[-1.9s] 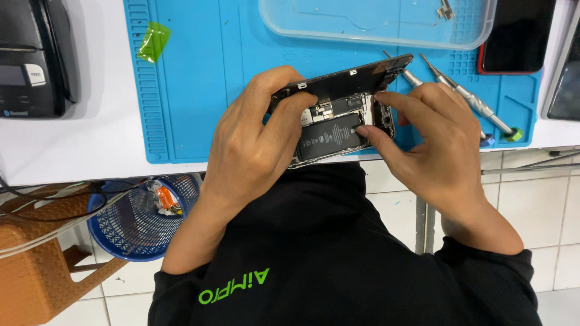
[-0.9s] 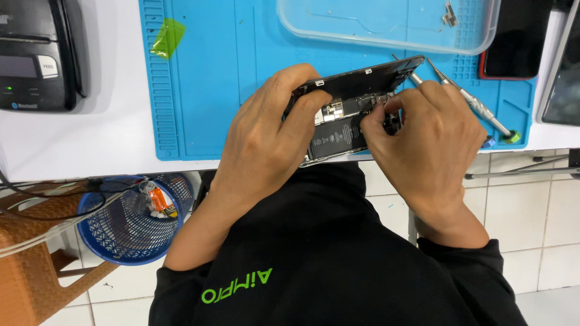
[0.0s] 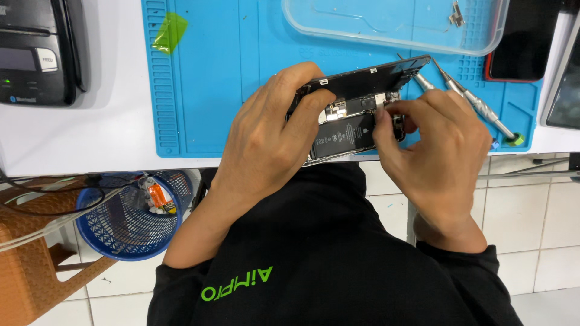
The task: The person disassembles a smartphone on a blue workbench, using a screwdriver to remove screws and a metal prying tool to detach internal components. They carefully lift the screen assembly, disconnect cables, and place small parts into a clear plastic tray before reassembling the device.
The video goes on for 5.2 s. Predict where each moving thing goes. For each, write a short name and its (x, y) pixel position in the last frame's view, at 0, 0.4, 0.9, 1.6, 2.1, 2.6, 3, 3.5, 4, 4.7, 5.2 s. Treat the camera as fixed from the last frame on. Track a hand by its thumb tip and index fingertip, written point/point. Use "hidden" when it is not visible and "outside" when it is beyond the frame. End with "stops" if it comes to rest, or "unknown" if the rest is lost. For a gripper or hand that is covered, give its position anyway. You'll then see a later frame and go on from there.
opened black smartphone: (352, 115) (352, 113) (355, 111) (365, 109) (362, 113) (362, 114) (361, 115) (356, 114) (360, 113) (362, 110) (354, 116)
silver screwdriver with green cap: (481, 108) (481, 108) (481, 108) (481, 108) (481, 108) (481, 108) (481, 108) (481, 108) (481, 108) (481, 108) (490, 94)
left hand: (300, 98)/(322, 98) (300, 98)/(323, 95) (331, 93)/(338, 94) (358, 106)/(383, 103) (345, 120)/(377, 107) (350, 118)/(382, 101) (344, 118)/(381, 100) (350, 125)/(373, 112) (357, 121)/(378, 113) (353, 120)/(380, 113) (339, 125)/(372, 97)
right hand: (385, 103)/(388, 114) (395, 116)/(385, 104) (402, 123)/(384, 106) (421, 127)/(385, 111) (427, 133)/(388, 104) (419, 142)/(386, 105) (416, 143)/(387, 106) (507, 104)/(492, 84) (537, 105)/(527, 102) (482, 94)/(491, 87) (491, 89)/(501, 94)

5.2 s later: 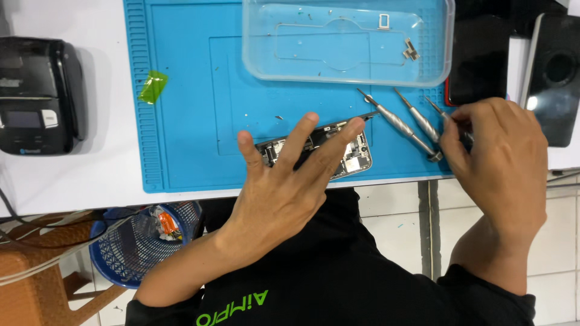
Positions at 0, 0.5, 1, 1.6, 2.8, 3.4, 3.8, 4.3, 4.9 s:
opened black smartphone: (317, 150) (317, 152) (314, 153) (316, 153) (313, 152) (298, 156) stops
silver screwdriver with green cap: (450, 122) (446, 95) (338, 57) (364, 56) (446, 99) (333, 76) (248, 97) (238, 105) (262, 107)
left hand: (303, 160)/(334, 132) (295, 158)/(301, 160) (302, 163)/(299, 170) (307, 164)/(302, 168) (326, 166)/(334, 150) (270, 169)/(272, 157) (279, 162)/(208, 114) (283, 159)/(215, 113) (284, 158)/(214, 113)
right hand: (452, 117)/(461, 121) (459, 110)/(458, 76) (375, 64)/(365, 48) (391, 51)/(387, 38) (511, 82)/(483, 79) (376, 71)/(373, 54) (303, 103)/(297, 88) (295, 111)/(287, 96) (318, 118)/(311, 102)

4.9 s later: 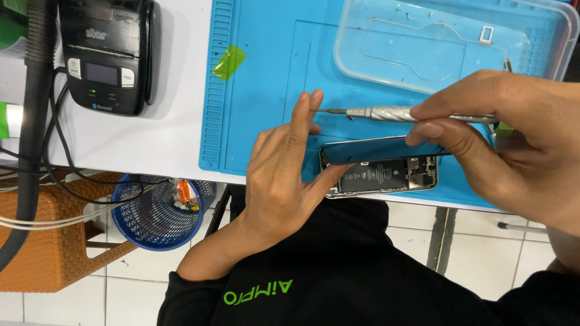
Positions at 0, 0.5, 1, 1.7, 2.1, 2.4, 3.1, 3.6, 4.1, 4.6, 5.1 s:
opened black smartphone: (381, 165) (380, 163) (380, 163) (380, 166) (383, 166) (382, 167) (383, 168) (383, 168) (404, 159) (393, 156) (388, 155)
silver screwdriver with green cap: (412, 114) (409, 119) (404, 115) (504, 142) (488, 150) (481, 151) (477, 152) (473, 152) (554, 189) (563, 173) (560, 170)
left hand: (355, 160)/(304, 102) (349, 170)/(320, 142) (350, 172)/(323, 144) (348, 156)/(364, 159) (364, 159)/(365, 153) (371, 162)/(365, 157) (368, 157)/(366, 159) (369, 158)/(368, 157) (384, 140)/(393, 151) (378, 167)/(415, 157) (374, 185)/(418, 151)
right hand: (424, 129)/(417, 109) (422, 120)/(412, 114) (410, 116)/(404, 114) (564, 136)/(539, 121) (525, 148)/(517, 133) (509, 148)/(502, 136) (500, 149)/(496, 138) (502, 151)/(498, 139) outside outside (563, 172)/(554, 157)

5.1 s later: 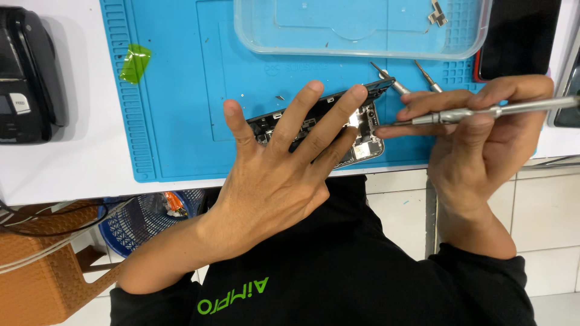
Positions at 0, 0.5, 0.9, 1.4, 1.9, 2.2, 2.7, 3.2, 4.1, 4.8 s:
silver screwdriver with green cap: (480, 112) (442, 121) (435, 117) (424, 114) (404, 109) (399, 105) (390, 108) (379, 113) (377, 112) (382, 108)
left hand: (319, 162)/(353, 118) (313, 157)/(347, 117) (308, 158)/(345, 115) (308, 162)/(345, 116) (310, 159)/(345, 122) (313, 166)/(355, 113) (316, 163)/(351, 118) (329, 163)/(359, 113) (321, 163)/(368, 114) (320, 165)/(373, 108)
right hand: (479, 115)/(477, 99) (407, 124)/(428, 109) (400, 120)/(426, 107) (368, 109)/(397, 93) (379, 114)/(410, 103) (364, 116)/(454, 108) (386, 117)/(379, 104) (377, 124)/(408, 98) (367, 117)/(395, 101) (373, 122)/(438, 103)

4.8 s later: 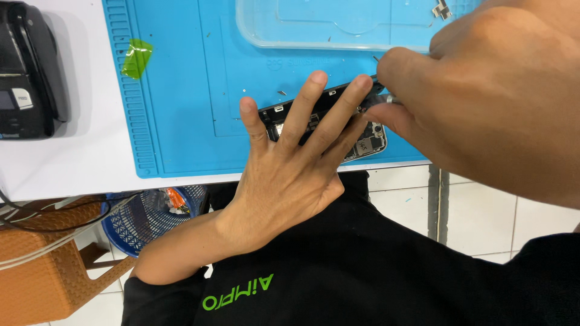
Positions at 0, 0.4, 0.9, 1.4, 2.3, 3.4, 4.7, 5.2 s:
opened black smartphone: (325, 122) (325, 123) (325, 122) (325, 131) (300, 137) (301, 140) stops
silver screwdriver with green cap: (385, 99) (387, 99) (391, 96) (497, 2) (312, 69) (428, 88) (412, 98) (413, 99)
left hand: (322, 158)/(375, 98) (325, 160)/(378, 99) (327, 158)/(378, 100) (312, 147)/(338, 117) (274, 169)/(282, 173) (288, 139)/(292, 132) (293, 133)/(293, 131) (295, 134)/(294, 132)
right hand: (376, 113)/(442, 93) (378, 105)/(437, 88) (380, 104)/(433, 83) (536, 28)/outside (309, 84)/(307, 59) (440, 76)/(429, 77) (421, 97)/(414, 84) (423, 97)/(412, 84)

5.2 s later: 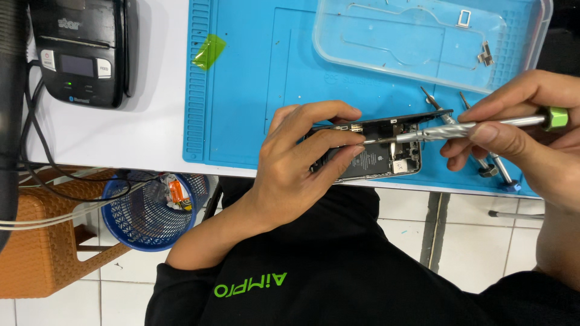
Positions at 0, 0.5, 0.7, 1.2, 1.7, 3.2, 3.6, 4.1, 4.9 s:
silver screwdriver with green cap: (464, 129) (463, 132) (465, 132) (465, 160) (455, 155) (444, 152) (447, 151) (446, 156) (370, 97)
left hand: (357, 143)/(359, 141) (359, 142)/(359, 144) (362, 144)/(361, 142) (352, 143)/(357, 135) (352, 143)/(356, 137) (347, 146)/(353, 140) (345, 146)/(349, 144) (343, 147)/(343, 151) (338, 170)/(328, 172)
right hand: (475, 129)/(465, 117) (473, 131)/(464, 119) (474, 135)/(466, 121) (478, 177)/(463, 164) (468, 172)/(461, 160) (428, 175)/(465, 142) (433, 162)/(473, 146) (443, 183)/(463, 156) (373, 111)/(366, 93)

